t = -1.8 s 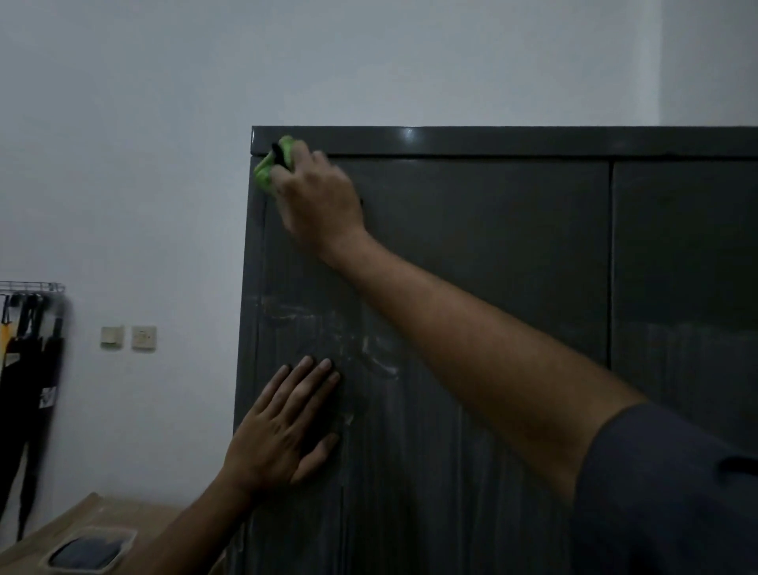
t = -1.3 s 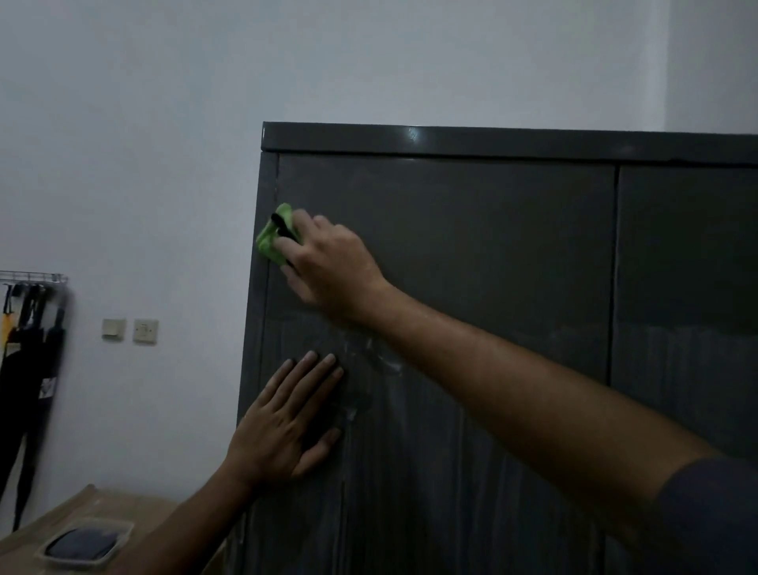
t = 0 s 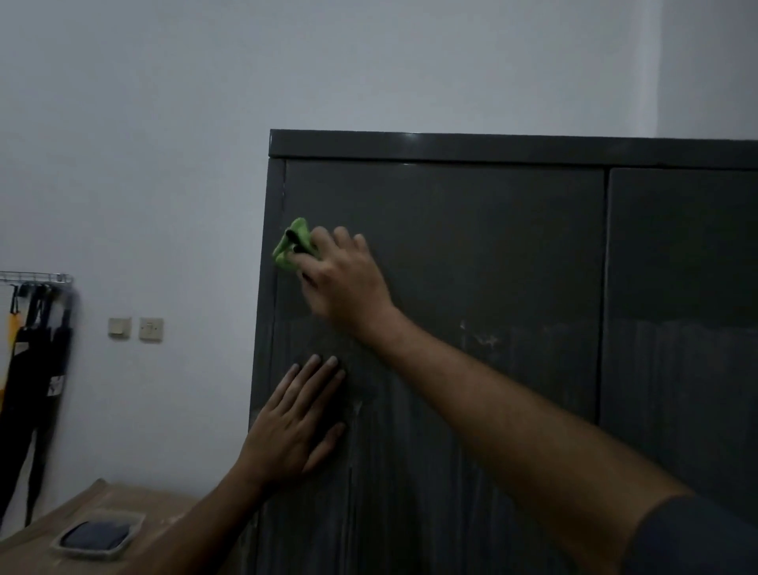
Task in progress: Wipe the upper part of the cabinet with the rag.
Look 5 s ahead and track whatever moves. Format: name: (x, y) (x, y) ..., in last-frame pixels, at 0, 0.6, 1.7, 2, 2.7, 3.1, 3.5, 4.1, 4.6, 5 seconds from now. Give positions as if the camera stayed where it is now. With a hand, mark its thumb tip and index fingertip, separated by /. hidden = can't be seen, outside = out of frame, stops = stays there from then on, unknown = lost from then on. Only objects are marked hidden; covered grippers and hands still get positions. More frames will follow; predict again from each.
green rag with black trim: (295, 244) (296, 278) (440, 304) (523, 283) (594, 300) (631, 318) (589, 339) (738, 310) (660, 343) (711, 371)
left hand: (341, 418)/(338, 366) (334, 439)/(330, 384) (329, 442)/(325, 387) (329, 443)/(325, 387) (326, 446)/(327, 387) (327, 444)/(324, 385) (326, 445)/(326, 386) (489, 475)/(496, 419) (505, 467)/(513, 411) (498, 469)/(508, 411)
right hand: (311, 281)/(302, 261) (312, 307)/(303, 287) (440, 333)/(433, 315) (510, 307)/(512, 285) (574, 319)/(581, 297) (608, 341)/(615, 324) (586, 362)/(584, 339) (704, 333)/(717, 318) (677, 370)/(658, 349) (738, 388)/(694, 362)

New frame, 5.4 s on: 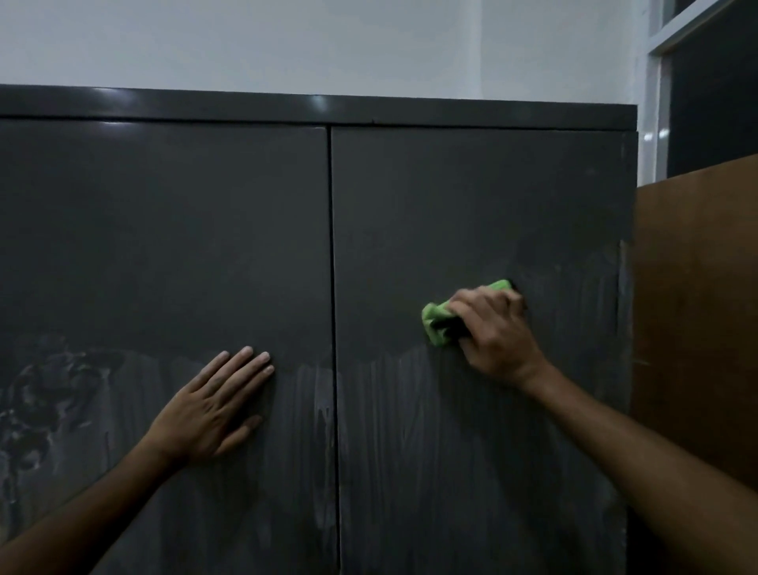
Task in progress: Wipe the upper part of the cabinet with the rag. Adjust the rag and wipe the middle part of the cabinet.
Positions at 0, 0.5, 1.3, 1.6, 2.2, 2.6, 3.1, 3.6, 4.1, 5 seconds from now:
green rag with black trim: (456, 312) (526, 260) (557, 249) (566, 296) (589, 256) (578, 286) (531, 372) (500, 419) (450, 492) (481, 529)
left hand: (258, 412)/(267, 358) (281, 418)/(270, 359) (283, 427)/(269, 364) (283, 428)/(270, 364) (284, 429)/(270, 365) (282, 430)/(269, 365) (282, 430)/(270, 365) (379, 455)/(369, 448) (434, 453)/(459, 460) (438, 466)/(463, 493)
right hand: (468, 331)/(458, 302) (540, 283)/(539, 251) (579, 273)/(568, 238) (586, 322)/(573, 286) (613, 289)/(602, 253) (603, 321)/(588, 284) (564, 394)/(539, 358) (494, 419)/(502, 398) (463, 502)/(453, 460) (500, 472)/(479, 474)

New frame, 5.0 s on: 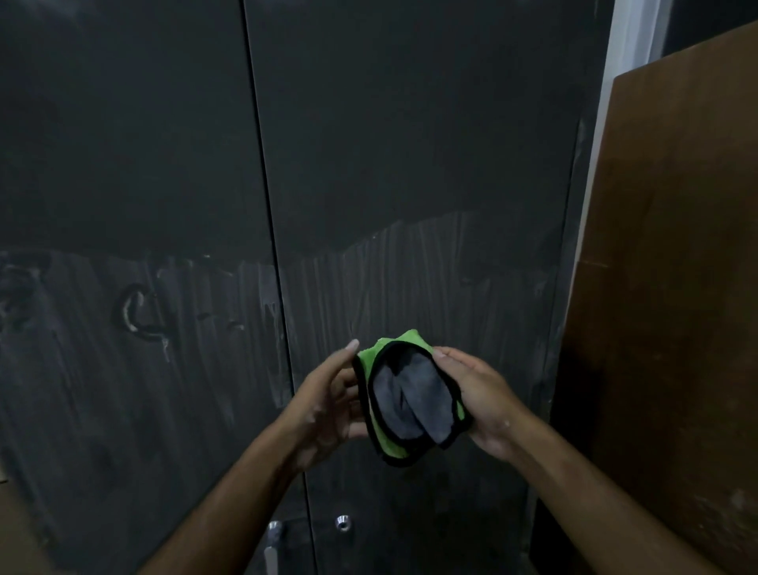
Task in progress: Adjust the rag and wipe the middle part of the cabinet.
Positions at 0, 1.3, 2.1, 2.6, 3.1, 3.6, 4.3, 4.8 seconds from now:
green rag with black trim: (409, 396) (406, 393) (444, 343) (559, 185) (523, 173) (464, 232) (487, 145) (365, 253)
left hand: (369, 345)/(396, 370) (387, 387)/(365, 356) (423, 337)/(425, 322) (358, 302)/(358, 284) (324, 339)/(336, 297) (325, 337)/(336, 294) (325, 337)/(336, 294) (314, 337)/(323, 299)
right hand: (431, 351)/(412, 354) (449, 381)/(457, 351) (420, 351)/(426, 316) (555, 205)/(570, 185) (520, 192)/(527, 169) (471, 246)/(468, 223) (478, 166)/(486, 142) (377, 266)/(367, 249)

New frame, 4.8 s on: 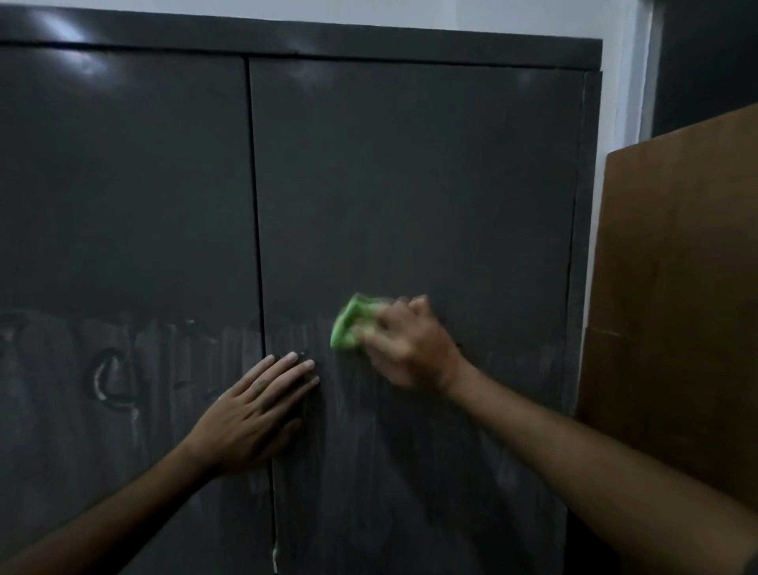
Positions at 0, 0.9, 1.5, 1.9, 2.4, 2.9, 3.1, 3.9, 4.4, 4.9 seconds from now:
green rag with black trim: (358, 322) (286, 310) (195, 372) (158, 379) (128, 301) (103, 272) (49, 345) outside outside outside
left hand: (298, 413)/(311, 370) (212, 420)/(204, 369) (135, 429)/(126, 373) (88, 433)/(81, 374) (82, 437)/(75, 376) (16, 445)/(11, 388) outside outside outside outside
right hand: (369, 337)/(359, 318) (295, 330)/(288, 310) (205, 384)/(196, 366) (172, 387)/(161, 373) (141, 317)/(136, 297) (105, 297)/(105, 276) (65, 358)/(55, 342) outside outside outside

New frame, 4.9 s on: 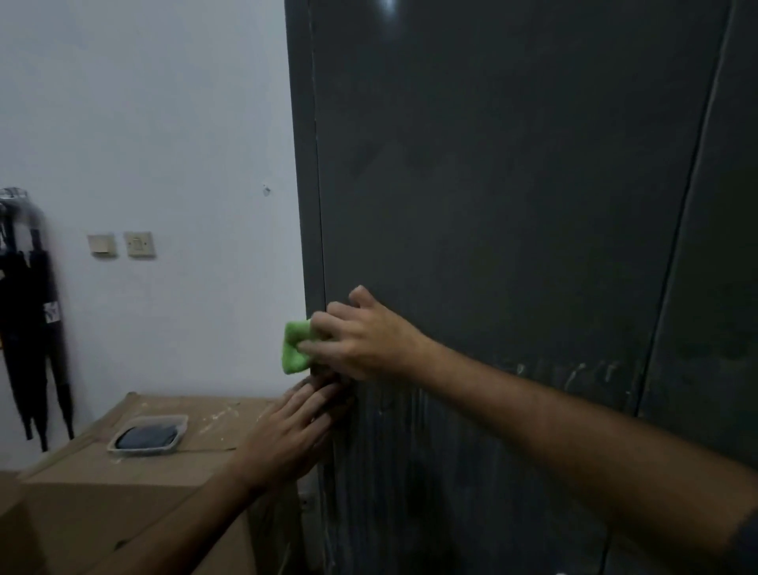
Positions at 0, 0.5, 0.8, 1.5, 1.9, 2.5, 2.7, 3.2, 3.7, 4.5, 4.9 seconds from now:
green rag with black trim: (302, 345) (332, 275) (341, 345) (366, 312) (400, 305) (459, 371) (469, 297) (540, 384) (593, 357) (659, 340) (687, 334)
left hand: (330, 428)/(343, 395) (337, 441)/(330, 428) (355, 398)/(346, 385) (369, 328)/(370, 287) (399, 323)/(407, 286) (456, 377)/(486, 364) (473, 313)/(476, 278) (538, 387)/(570, 377) (585, 362)/(609, 347) (646, 353)/(684, 324) (676, 347)/(710, 320)
right hand: (329, 351)/(310, 337) (347, 299)/(335, 276) (356, 361)/(348, 339) (562, 373)/(562, 359) (604, 416)/(625, 400) (599, 432)/(650, 394) (600, 440)/(644, 399) (625, 458)/(640, 407) (672, 464)/(665, 411) (688, 440)/(700, 389) (749, 446)/(750, 403)

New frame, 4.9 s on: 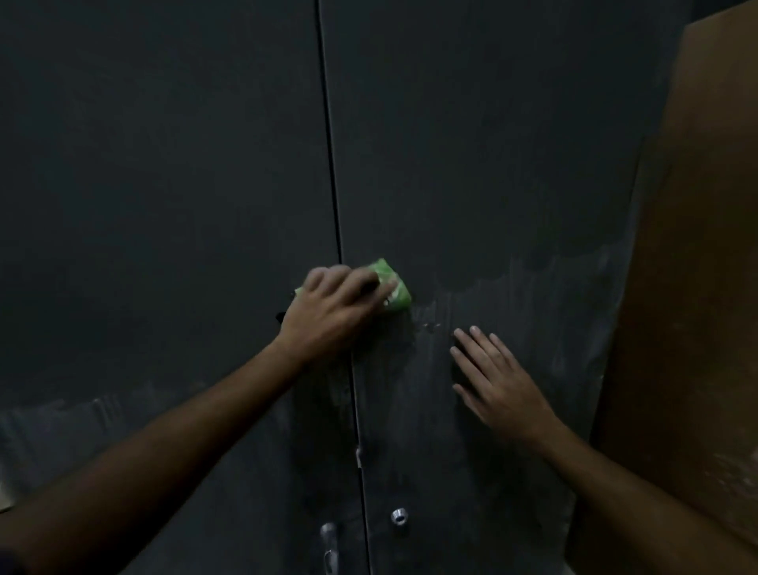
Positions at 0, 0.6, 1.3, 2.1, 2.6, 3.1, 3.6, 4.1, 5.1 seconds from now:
green rag with black trim: (373, 288) (447, 333) (484, 257) (544, 308) (570, 257) (607, 249) (611, 295) (606, 246) (611, 326)
left hand: (368, 302)/(388, 272) (446, 343)/(469, 326) (486, 277)/(495, 248) (535, 315)/(564, 299) (566, 274)/(591, 242) (603, 268)/(623, 241) (605, 302)/(631, 288) (605, 264)/(613, 242) (602, 340)/(614, 293)
right hand: (459, 381)/(458, 344) (530, 405)/(510, 377) (541, 415)/(517, 385) (552, 421)/(528, 388) (604, 356)/(617, 335) (553, 387)/(593, 349) (551, 387)/(592, 350) (549, 412)/(585, 364) (612, 354)/(620, 338)

